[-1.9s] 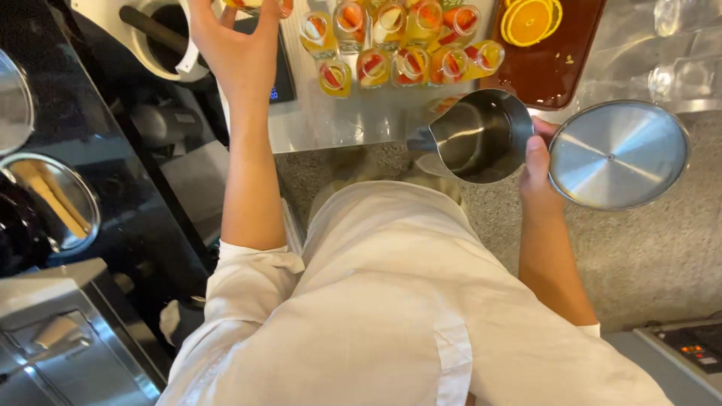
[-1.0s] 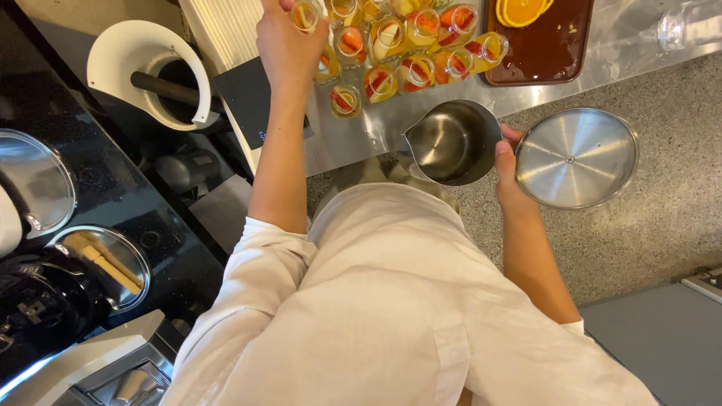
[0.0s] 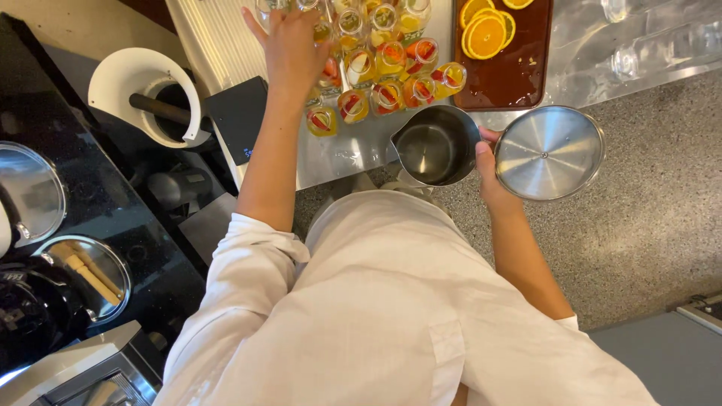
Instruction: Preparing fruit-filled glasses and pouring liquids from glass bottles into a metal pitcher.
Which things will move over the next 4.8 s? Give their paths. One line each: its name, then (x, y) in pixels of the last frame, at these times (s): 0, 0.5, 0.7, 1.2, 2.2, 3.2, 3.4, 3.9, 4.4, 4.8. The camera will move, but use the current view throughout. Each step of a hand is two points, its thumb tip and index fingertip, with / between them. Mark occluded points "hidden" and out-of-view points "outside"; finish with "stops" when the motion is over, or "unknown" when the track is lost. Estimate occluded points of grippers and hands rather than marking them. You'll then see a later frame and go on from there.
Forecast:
steel pitcher with hinged lid: (437, 147) (458, 142) (478, 138) (494, 149) stops
small glass bottle with fruit: (309, 14) (339, 50) (394, 117) (428, 141) stops
left hand: (329, 44)/(318, 11) (340, 58)/(319, 14) (412, 131)/(400, 80) (442, 157)/(441, 119) (439, 159)/(443, 129) stops
right hand: (481, 145)/(484, 131) (506, 139)/(509, 127) (530, 139)/(535, 125) (535, 146)/(545, 137) (514, 144)/(521, 138) (512, 142)/(517, 133) (514, 141)/(519, 132) (509, 138)/(517, 134) (512, 139)/(520, 137) (514, 142)/(520, 137)

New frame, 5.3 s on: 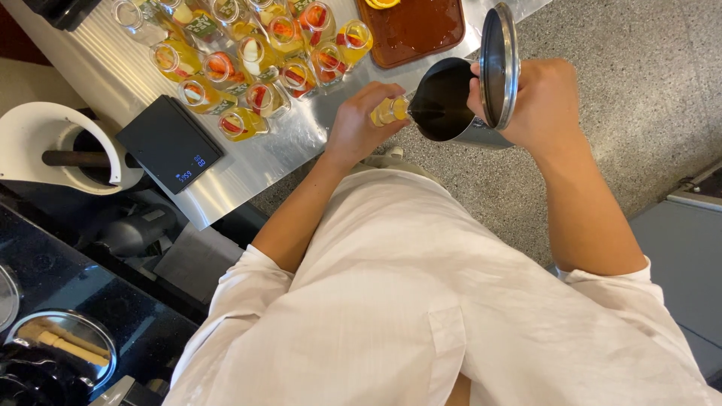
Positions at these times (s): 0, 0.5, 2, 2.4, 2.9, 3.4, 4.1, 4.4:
steel pitcher with hinged lid: (455, 103) (456, 99) (368, 116) (366, 119) (364, 118) (367, 117) (406, 112) (447, 104)
small glass bottle with fruit: (389, 111) (383, 107) (177, 8) (184, 9) (199, 24) (212, 26) (233, 29) (244, 31)
small glass bottle with fruit: hidden hidden hidden hidden hidden outside outside (379, 71)
left hand: (406, 123)/(401, 90) (403, 118)/(393, 88) outside (200, 13)/outside (213, 26)/(186, 0) (227, 25)/outside outside (383, 80)/(391, 29)
right hand: (474, 84)/(481, 75) (493, 83)/(506, 64) (412, 98)/(410, 85) (409, 103)/(408, 89) (404, 105)/(403, 91) (408, 104)/(408, 90) (445, 107)/(445, 94) (491, 107)/(493, 94)

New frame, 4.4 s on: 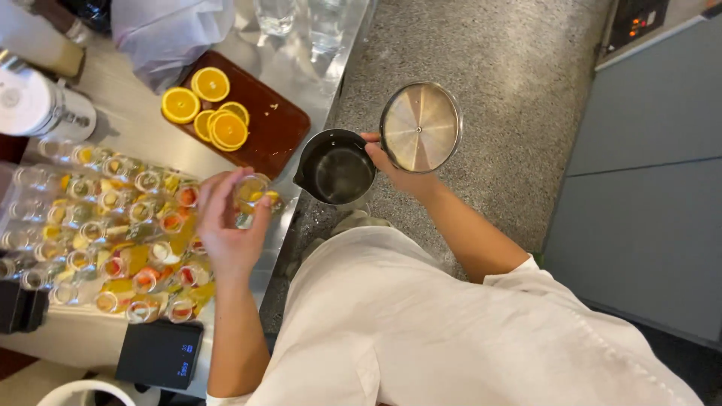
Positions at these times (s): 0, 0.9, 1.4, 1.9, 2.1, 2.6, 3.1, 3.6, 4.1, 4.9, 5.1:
steel pitcher with hinged lid: (337, 168) (397, 142) (393, 141) (392, 142) (393, 142) (394, 142) (396, 142) stops
small glass bottle with fruit: (255, 196) (344, 163) (341, 167) (344, 168) (345, 168) (344, 168) (346, 168) (348, 167) stops
left hand: (264, 198)/(241, 167) (359, 168)/(345, 144) (359, 171)/(345, 145) (361, 171)/(347, 145) (361, 171)/(348, 145) (363, 171)/(343, 141) (366, 171)/(344, 138) (367, 170)/(343, 133) stops
right hand: (370, 149)/(366, 139) (420, 123)/(424, 108) (406, 124)/(408, 117) (399, 124)/(404, 117) (401, 125)/(405, 119) (397, 126)/(402, 117) (396, 123)/(408, 118) (397, 122)/(406, 115) (398, 123)/(408, 114) (398, 121)/(415, 117) (408, 120)/(413, 113)

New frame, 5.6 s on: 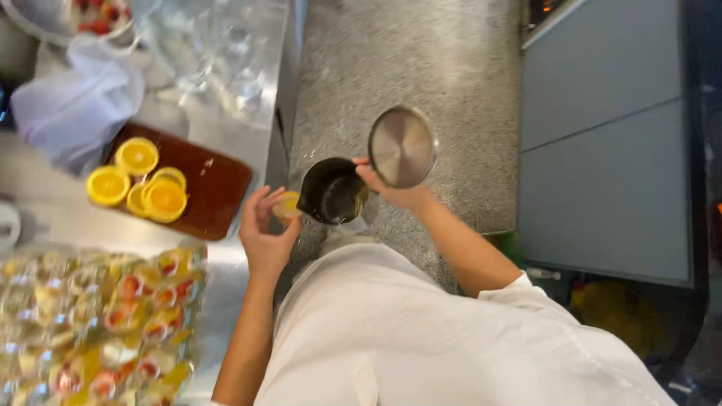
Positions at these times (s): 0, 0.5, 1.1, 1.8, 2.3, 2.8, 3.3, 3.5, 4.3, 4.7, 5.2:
steel pitcher with hinged lid: (335, 193) (372, 189) (351, 175) (234, 235) (223, 254) (222, 261) (219, 264) (219, 265) (226, 255) (226, 239) (214, 251)
small glass bottle with fruit: (284, 206) (326, 202) (291, 194) (73, 392) (23, 373) outside (27, 349) (33, 343) (24, 361) (19, 371) (19, 371)
small glass bottle with fruit: hidden hidden hidden hidden hidden hidden hidden hidden (31, 309) (103, 336) (196, 293)
left hand: (300, 217)/(270, 188) (333, 210)/(307, 181) (302, 202)/(286, 179) (109, 361)/(33, 375) unknown
right hand: (361, 174)/(358, 165) (401, 172)/(399, 164) (385, 154)/(381, 150) (246, 195)/(237, 191) (236, 216)/(229, 210) (236, 223)/(231, 215) (233, 229)/(229, 219) (231, 229)/(229, 220) (240, 222)/(237, 210) (240, 204)/(237, 194) (218, 225)/(215, 211)

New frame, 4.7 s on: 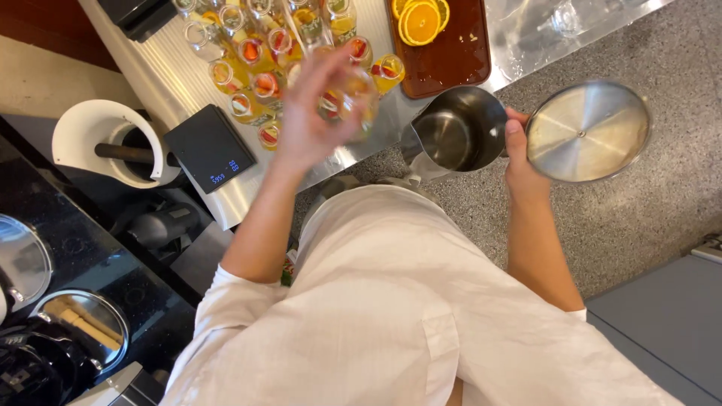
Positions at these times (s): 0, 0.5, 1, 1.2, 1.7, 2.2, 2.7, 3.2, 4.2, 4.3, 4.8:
steel pitcher with hinged lid: (458, 131) (471, 132) (478, 139) (478, 140) (479, 139) (481, 138) (484, 138) (487, 136) stops
small glass bottle with fruit: (352, 96) (401, 140) (412, 144) (415, 143) (416, 141) (416, 142) (417, 142) (420, 139) (422, 132) stops
left hand: (356, 98)/(349, 45) (415, 154)/(417, 102) (423, 158)/(429, 107) (425, 157)/(432, 106) (427, 157)/(433, 106) (427, 157)/(433, 105) (429, 155)/(434, 106) (432, 155)/(437, 110) (438, 148)/(439, 93) stops
right hand: (512, 123)/(511, 113) (506, 121)/(516, 110) (496, 123)/(503, 118) (489, 121)/(499, 118) (485, 125)/(515, 134) (483, 134)/(516, 132) (487, 131)/(512, 127) (489, 128)/(501, 120) (495, 121)/(509, 119) stops

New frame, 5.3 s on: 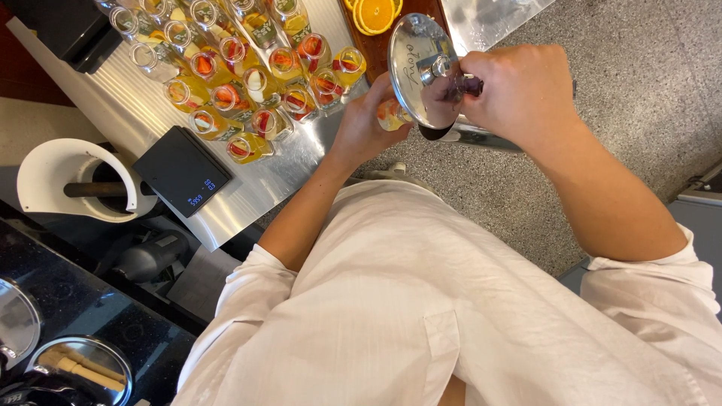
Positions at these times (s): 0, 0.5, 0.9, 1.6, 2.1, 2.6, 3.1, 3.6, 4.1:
steel pitcher with hinged lid: (456, 104) (453, 105) (445, 106) (400, 106) (402, 109) (401, 112) (400, 116) (408, 114) (433, 107)
small glass bottle with fruit: (391, 115) (388, 114) (370, 118) (215, 10) (232, 8) (240, 18) (255, 39) hidden hidden
left hand: (412, 129)/(402, 76) (405, 129)/(394, 75) (381, 128)/(358, 73) (236, 20)/outside (246, 18)/outside (252, 24)/outside (269, 50)/(252, 19) (291, 31)/outside outside
right hand: (462, 87)/(471, 80) (466, 89)/(479, 80) (488, 87)/(491, 78) (445, 88)/(447, 76) (446, 94)/(447, 82) (445, 96)/(446, 88) (440, 101)/(441, 92) (449, 98)/(451, 89) (479, 94)/(481, 83)

